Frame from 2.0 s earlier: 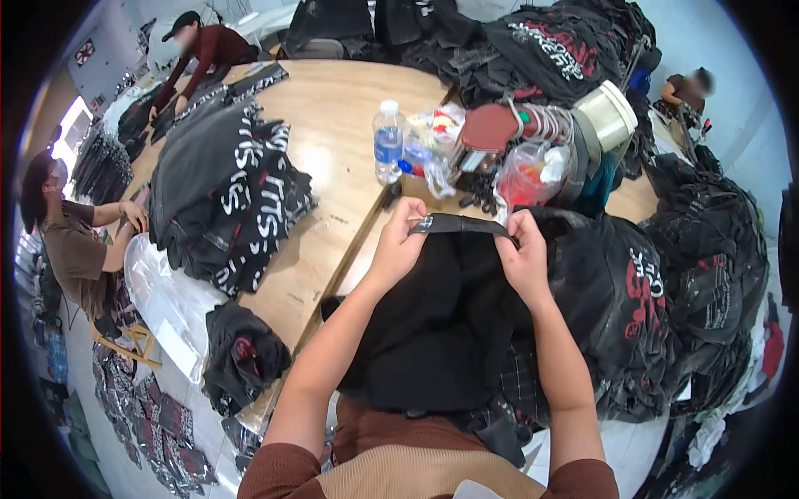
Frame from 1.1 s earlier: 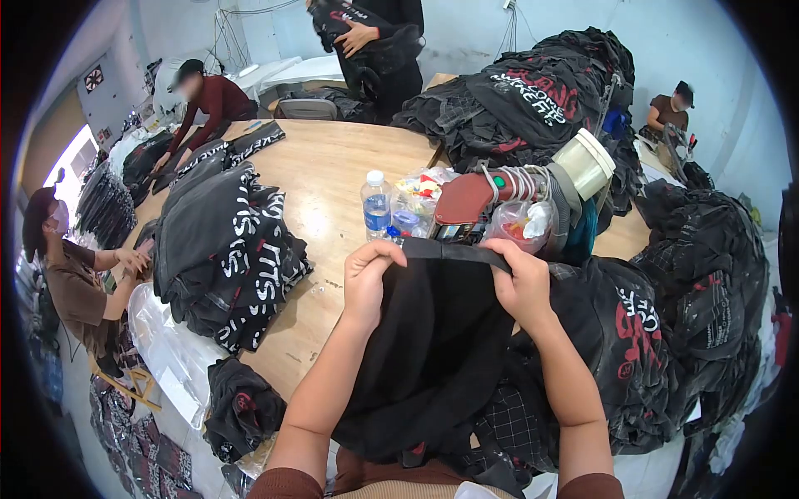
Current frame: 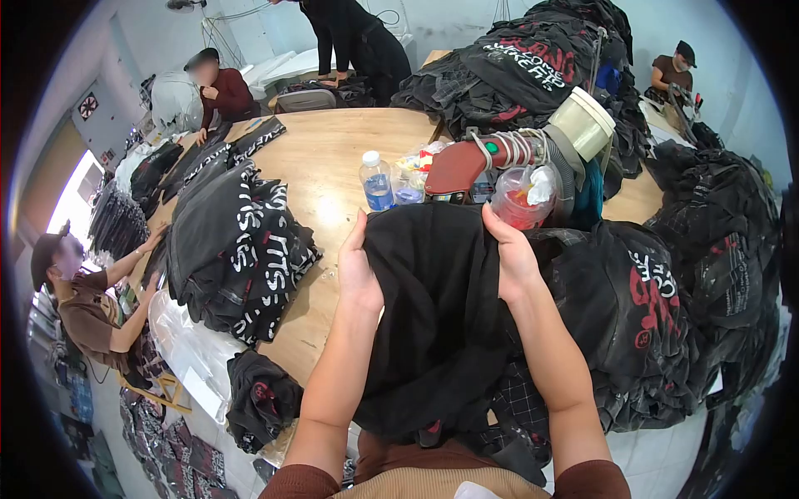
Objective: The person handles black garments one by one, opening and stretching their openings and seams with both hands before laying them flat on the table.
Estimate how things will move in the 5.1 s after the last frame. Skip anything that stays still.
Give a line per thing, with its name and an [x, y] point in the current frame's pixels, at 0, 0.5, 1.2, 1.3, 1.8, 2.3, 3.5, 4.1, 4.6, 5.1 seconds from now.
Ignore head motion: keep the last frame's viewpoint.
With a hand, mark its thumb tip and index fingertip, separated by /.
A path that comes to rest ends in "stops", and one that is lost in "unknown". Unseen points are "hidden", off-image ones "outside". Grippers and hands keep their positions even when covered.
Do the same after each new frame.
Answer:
black garment with dark lining: [431, 318] [438, 319] [436, 332] [431, 330] [444, 323] [432, 342] [365, 391] outside hidden hidden
black garment with red and white lettering: [512, 455] [512, 455] [512, 455] [512, 455] [512, 455] [512, 455] [512, 455] [512, 455] [499, 445] [455, 391]
black cloth with white grid pattern: [522, 397] [522, 397] [522, 397] [522, 397] [522, 397] [522, 397] [522, 397] [522, 397] [519, 374] [521, 352]
left hand: [360, 212]/[404, 208] [371, 209]/[417, 210] [367, 227]/[409, 222] [362, 225]/[407, 222] [387, 215]/[420, 212] [355, 252]/[387, 246] [355, 429]/[360, 385] [285, 411]/[251, 380] [443, 435]/[446, 420] [383, 363]/[396, 349]
right hand: [488, 204]/[456, 209] [503, 208]/[469, 213] [499, 227]/[463, 231] [489, 225]/[451, 228] [509, 220]/[482, 218] [497, 252]/[478, 244] [391, 449]/[391, 358] outside [545, 436]/[577, 421] [554, 389]/[558, 393]

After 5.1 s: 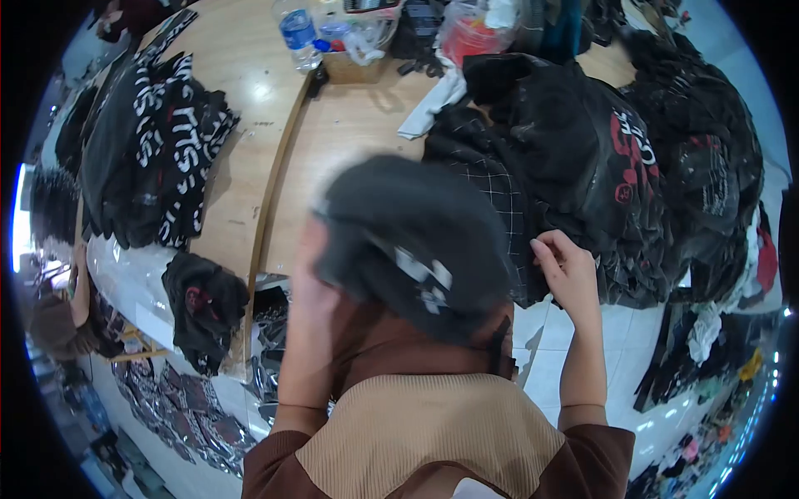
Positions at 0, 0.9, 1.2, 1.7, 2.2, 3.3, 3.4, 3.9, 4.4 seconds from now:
black garment with red and white lettering: [412, 243] [343, 228] [228, 281] [231, 259] [355, 208] [356, 202] [356, 202] [346, 169] [340, 189]
black cloth with white grid pattern: [489, 193] [476, 187] [455, 192] [444, 149] stops
left hand: [315, 220]/[330, 200] [329, 282]/[329, 262] [188, 267]/[199, 249] [225, 205]/[243, 197] [241, 208]/[238, 198] [363, 239]/[364, 217] [345, 227]/[344, 199] [308, 213]/[313, 174] [302, 228]/[344, 220]
right hand: [536, 243]/[539, 248] [525, 232]/[526, 191] [483, 253]/[486, 205] [397, 263]/[404, 251] [453, 281]/[465, 271] [462, 188]/[448, 185] [463, 190]/[451, 187] [440, 208]/[420, 182] [448, 182]/[420, 210]

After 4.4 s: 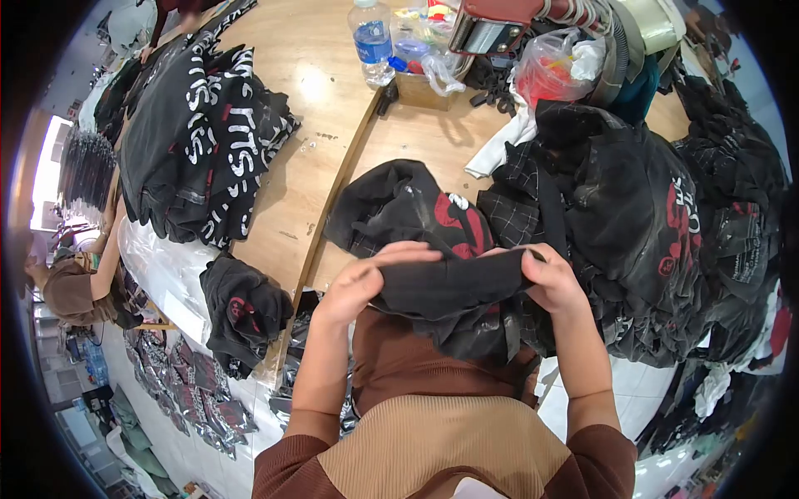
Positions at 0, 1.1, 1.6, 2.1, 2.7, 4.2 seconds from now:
black garment with red and white lettering: [431, 256] [479, 176] [453, 199] [413, 190] [438, 207] [457, 202]
left hand: [377, 278]/[416, 270] [379, 84]/[441, 62] [331, 121]/[370, 99] [312, 137]/[360, 101] [377, 141]/[371, 103] [379, 142]/[374, 180]
right hand: [524, 252]/[490, 269] [595, 100]/[555, 84] [563, 110]/[525, 97] [510, 199]/[506, 151] [515, 140]/[485, 127] [556, 145]/[532, 129]

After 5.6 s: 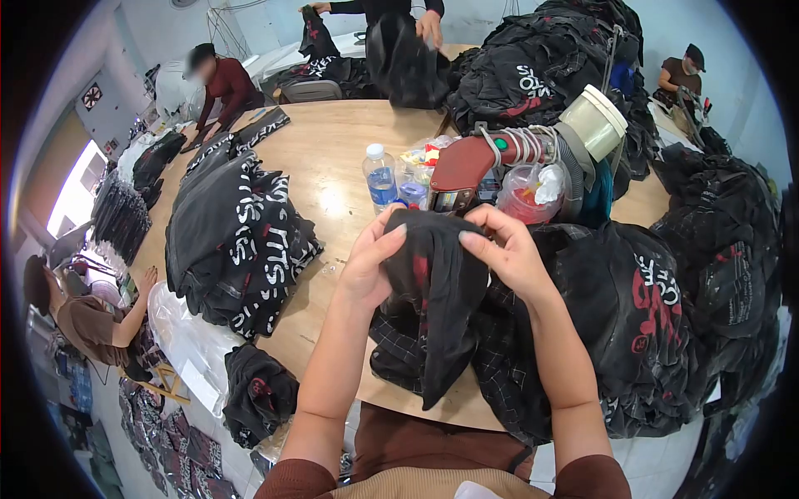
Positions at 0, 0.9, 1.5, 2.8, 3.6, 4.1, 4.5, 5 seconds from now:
black garment with red and white lettering: [431, 299] [425, 307] [424, 333] stops
left hand: [403, 225]/[410, 212] [397, 256]/[410, 256] [413, 285]/[422, 276] [404, 311]/[410, 303] stops
right hand: [461, 237]/[461, 234] [472, 244]/[504, 251] [465, 284]/[479, 285] [448, 284]/[457, 240] [427, 332]/[423, 314] stops

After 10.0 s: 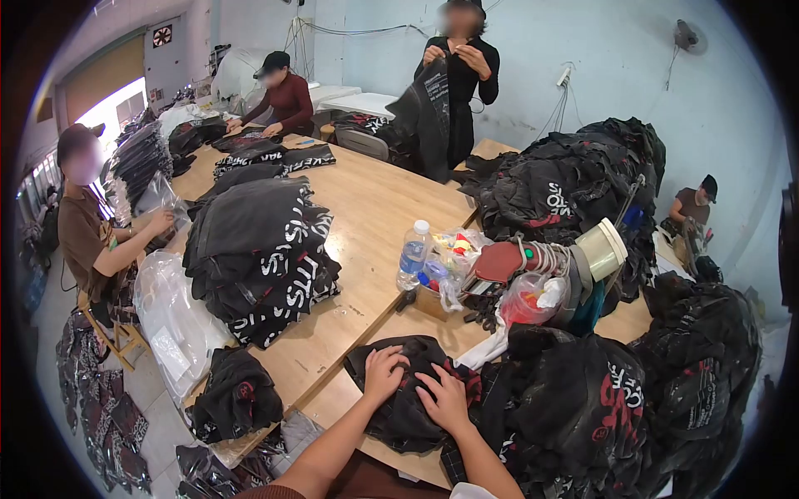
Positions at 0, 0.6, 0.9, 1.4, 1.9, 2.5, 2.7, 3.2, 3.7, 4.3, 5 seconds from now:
left hand: [401, 367]/[406, 363] [400, 370]/[404, 364] [400, 370]/[404, 364] [399, 370]/[404, 364] [400, 369]/[404, 363] [399, 368]/[404, 363] [399, 367]/[404, 363] [399, 367]/[404, 363] [399, 367]/[404, 363] [384, 360]/[382, 349] [387, 371]/[385, 359]
right hand: [420, 390]/[420, 375] [419, 391]/[419, 375] [420, 391]/[418, 375] [419, 391]/[418, 375] [419, 391]/[418, 375] [547, 332]/[552, 318] [543, 277]/[547, 254] [520, 274]/[529, 245] [518, 263]/[526, 238] stops

